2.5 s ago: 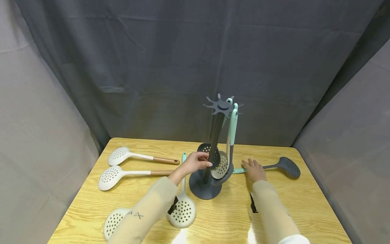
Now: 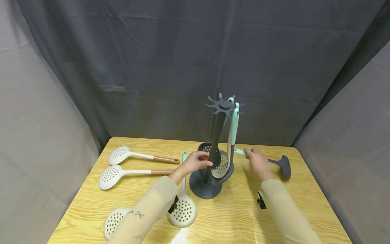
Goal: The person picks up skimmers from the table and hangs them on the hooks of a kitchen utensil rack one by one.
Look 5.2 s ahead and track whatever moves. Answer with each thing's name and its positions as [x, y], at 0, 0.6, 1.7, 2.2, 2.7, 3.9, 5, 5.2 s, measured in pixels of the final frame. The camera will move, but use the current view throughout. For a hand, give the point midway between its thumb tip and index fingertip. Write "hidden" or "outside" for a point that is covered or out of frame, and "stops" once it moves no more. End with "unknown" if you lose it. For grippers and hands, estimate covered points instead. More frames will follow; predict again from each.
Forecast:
dark gray skimmer with mint handle: [273, 161] [256, 143] [254, 164] [246, 166] [236, 170] [227, 167] [222, 161] [222, 161]
right hand: [249, 154] [256, 141] [255, 134] [246, 137] [236, 140] [229, 137] stops

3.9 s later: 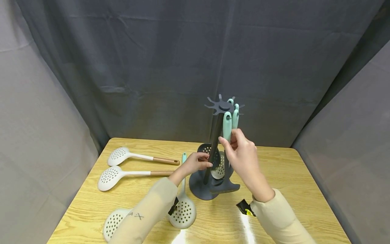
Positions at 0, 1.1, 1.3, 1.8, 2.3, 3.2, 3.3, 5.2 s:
dark gray skimmer with mint handle: [227, 168] [222, 162] stops
right hand: [229, 138] [226, 137] [226, 138] [235, 135] [255, 127] [242, 157] [239, 161] [225, 182]

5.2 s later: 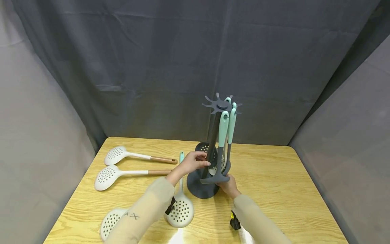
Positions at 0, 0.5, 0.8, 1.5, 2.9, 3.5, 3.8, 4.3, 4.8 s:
cream skimmer with mint handle: [181, 192] [181, 192] [181, 192] [181, 192] [181, 192] [181, 192] [181, 189] [179, 181] [176, 168]
left hand: [215, 159] [213, 154] [203, 146] [191, 161] [190, 173] [190, 172] [191, 170] [189, 161] [189, 144]

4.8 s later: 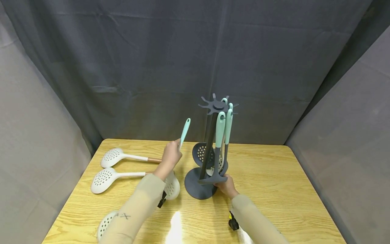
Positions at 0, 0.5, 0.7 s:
cream skimmer with mint handle: [174, 169] [173, 153] hidden
left hand: [186, 145] [186, 130] unknown

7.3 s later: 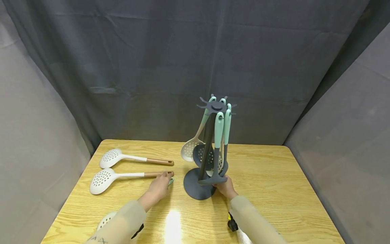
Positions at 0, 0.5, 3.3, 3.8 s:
cream skimmer with mint handle: [111, 217] [111, 216] [134, 156] hidden
left hand: [176, 179] [170, 183] [176, 124] unknown

